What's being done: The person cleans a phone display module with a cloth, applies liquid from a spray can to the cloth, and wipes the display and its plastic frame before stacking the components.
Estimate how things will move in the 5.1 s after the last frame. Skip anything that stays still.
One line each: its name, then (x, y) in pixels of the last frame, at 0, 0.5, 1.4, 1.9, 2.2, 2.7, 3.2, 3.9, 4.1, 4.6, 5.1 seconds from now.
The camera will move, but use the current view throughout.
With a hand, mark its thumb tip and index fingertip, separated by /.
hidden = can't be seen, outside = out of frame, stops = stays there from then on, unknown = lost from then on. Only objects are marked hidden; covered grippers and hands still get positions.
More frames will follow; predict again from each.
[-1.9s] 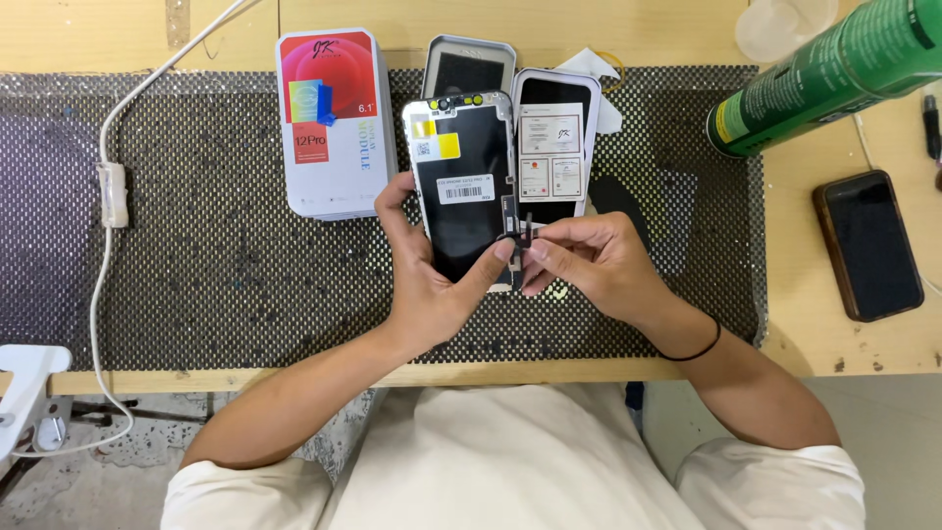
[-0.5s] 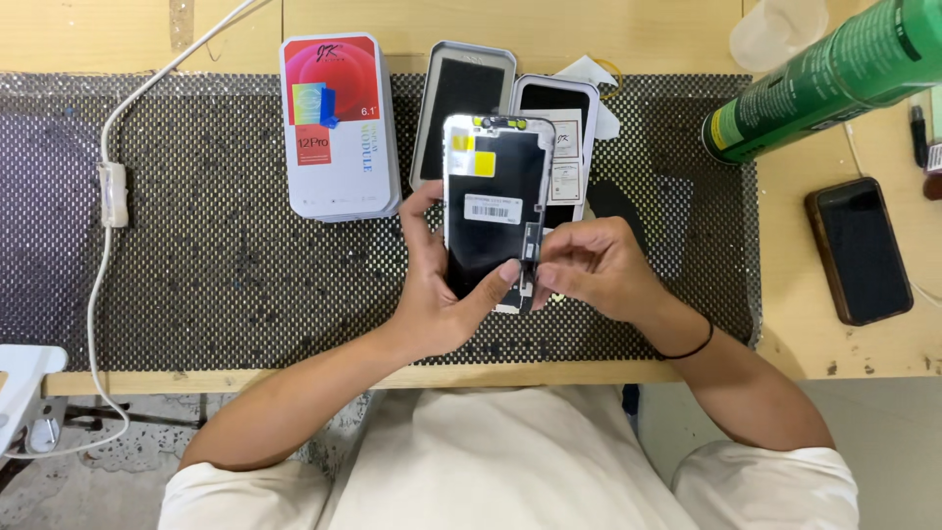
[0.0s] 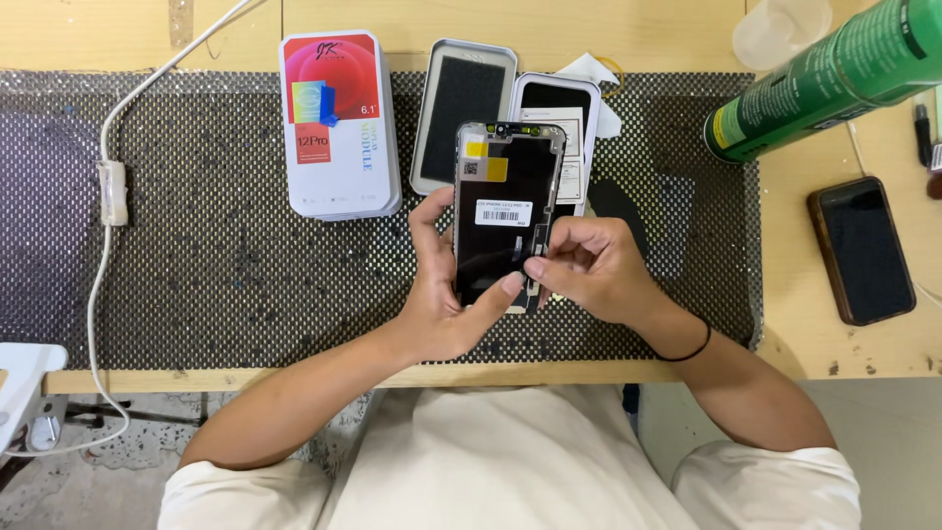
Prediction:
phone display module: (505, 216) (506, 214) (501, 210) (494, 205) (500, 207) (548, 246) (579, 198) (509, 161) (493, 148) (531, 168) (535, 171)
clear protective film: hidden hidden hidden hidden hidden hidden hidden (556, 200) (582, 215) (608, 242) (600, 245)
left hand: (513, 286)/(461, 193) (518, 277)/(466, 193) (513, 275)/(456, 186) (511, 280)/(449, 185) (507, 279)/(452, 181) (494, 280)/(534, 202) (498, 249)/(543, 243) (527, 253)/(525, 232) (516, 246)/(514, 224) (521, 270)/(522, 245) (521, 272)/(524, 243)
right hand: (540, 266)/(546, 268) (538, 263)/(535, 263) (538, 265)/(532, 257) (530, 272)/(529, 254) (530, 275)/(526, 254) (600, 197)/(607, 132) (643, 135)/(659, 128) (605, 209)/(618, 208) (658, 209)/(665, 206) (695, 223)/(696, 218) (675, 224)/(680, 220)

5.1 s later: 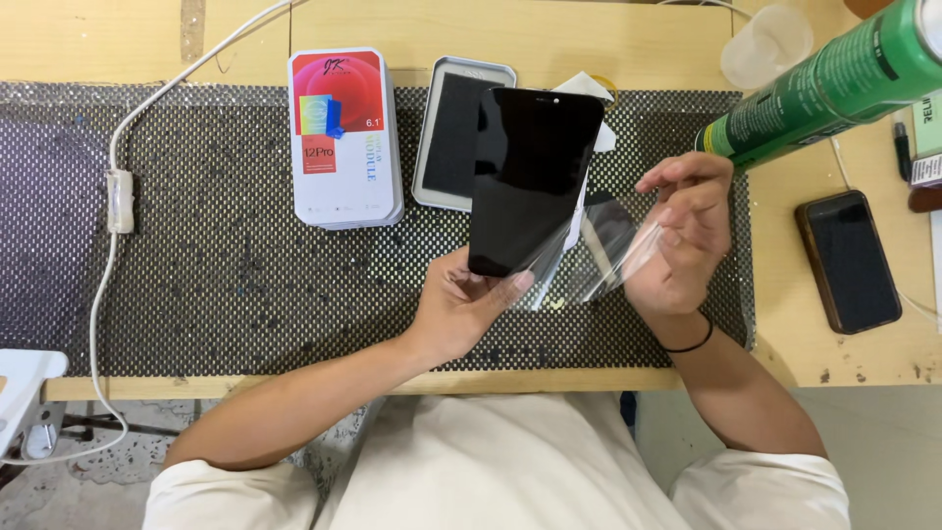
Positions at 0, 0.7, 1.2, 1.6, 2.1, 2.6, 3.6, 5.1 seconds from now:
phone display module: (533, 183) (530, 180) (529, 175) (516, 158) (512, 151) (499, 140) (543, 176) (585, 195)
clear protective film: (596, 253) (590, 246) (588, 246) (523, 281) (513, 308) (512, 301) (552, 206) (587, 184)
left hand: (520, 280)/(523, 252) (519, 275)/(521, 253) (522, 269)/(517, 237) (509, 253)/(505, 218) (502, 250)/(518, 229) (495, 244)/(501, 213) (528, 266)/(524, 251) (551, 290)/(544, 276)
right hand: (668, 234)/(672, 230) (658, 233)/(663, 231) (652, 240)/(654, 236) (544, 332)/(564, 311) (464, 387)/(479, 392) (512, 386)/(523, 399) (610, 155)/(610, 156) (617, 162)/(624, 113)

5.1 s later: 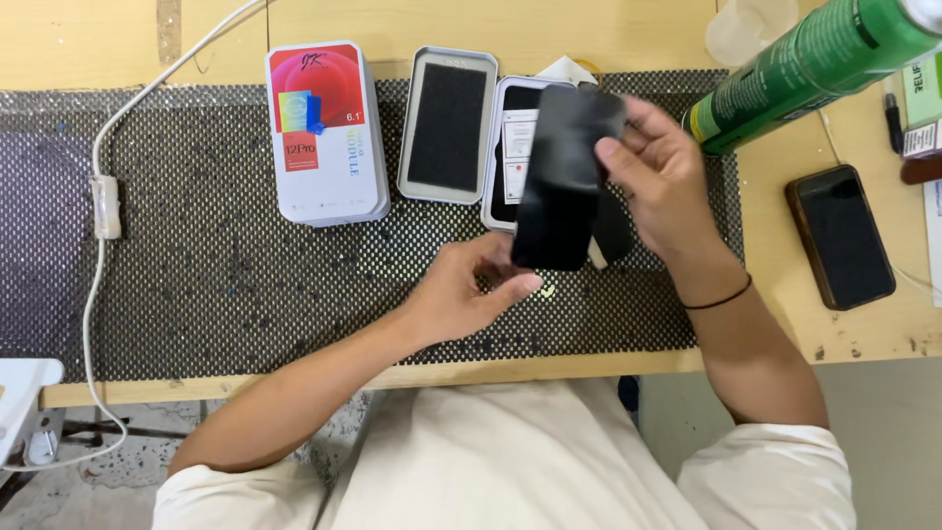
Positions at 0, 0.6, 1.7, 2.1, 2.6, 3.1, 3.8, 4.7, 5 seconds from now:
phone display module: (567, 180) (584, 189) (511, 266) stops
clear protective film: (570, 169) (585, 186) (510, 263) (511, 264) (512, 261) (512, 255) hidden hidden hidden
black squeegee with white felt edge: (608, 236) (608, 236) (608, 236) (585, 216) (514, 317) (517, 317) (505, 223) (526, 303) (516, 286)
white tray with certificate card: (518, 153) (537, 108) (499, 99) stops
left hand: (537, 278)/(530, 264) (506, 182)/(509, 173) (488, 203)/(489, 199) (504, 196)/(494, 193) (524, 197)/(506, 194) (535, 188)/(507, 187) (490, 154)/(483, 164) (491, 208)/(480, 189) (490, 206)/(479, 191)
right hand: (597, 145)/(604, 95) (612, 151)/(618, 91) (558, 208)/(581, 172) (582, 228)/(606, 195) (536, 346)/(514, 338) (530, 342)/(511, 334) (510, 241)/(493, 229) (563, 282)/(503, 296) (551, 267)/(492, 272)

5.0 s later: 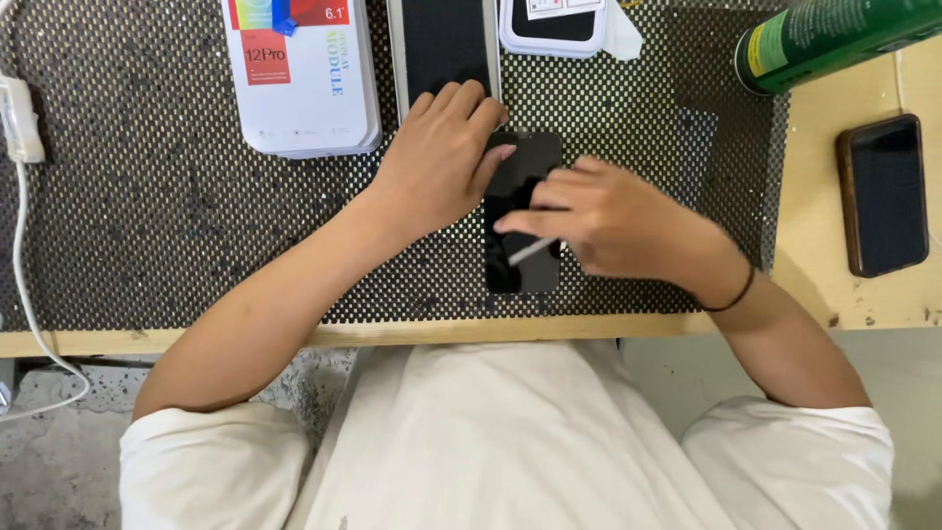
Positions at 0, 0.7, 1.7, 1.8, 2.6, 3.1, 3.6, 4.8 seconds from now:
phone display module: (523, 212) (523, 212) (537, 185) (526, 170) (543, 65) (529, 85) (528, 89) (522, 89)
black squeegee with white felt edge: (539, 246) (569, 280) (702, 149) stops
left hand: (507, 144)/(494, 124) (507, 141)/(480, 125) (492, 131)/(499, 146) (481, 113)/(495, 133) (528, 149)/(526, 91) (532, 156)/(509, 115) (531, 149)/(506, 115) (538, 148)/(508, 119)
right hand: (573, 221)/(506, 224) (604, 253)/(539, 256) (659, 97)/(599, 108) (618, 126)/(570, 91) (575, 160)/(601, 63) (572, 169)/(578, 87) (567, 170)/(570, 94) (558, 165)/(566, 96)

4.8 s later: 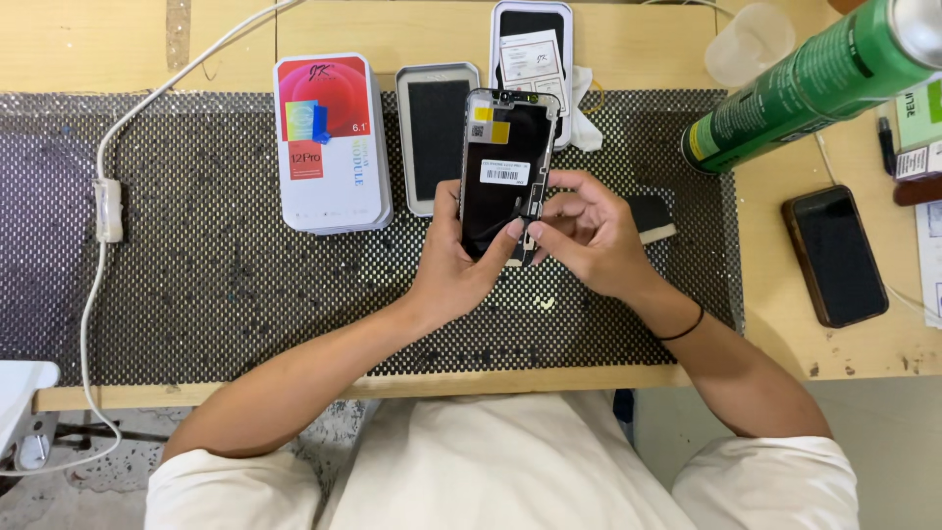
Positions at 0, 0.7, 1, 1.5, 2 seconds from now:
phone display module: (505, 177) (505, 179) (504, 179) (577, 115) (632, 79)
left hand: (516, 220)/(491, 199) (515, 218)/(494, 198) (513, 219)/(490, 200) (492, 194)/(502, 175) (533, 152)/(533, 147)
right hand: (538, 234)/(540, 181) (537, 229)/(537, 179) (534, 228)/(535, 179) (603, 162)/(609, 116) (661, 125)/(668, 86)

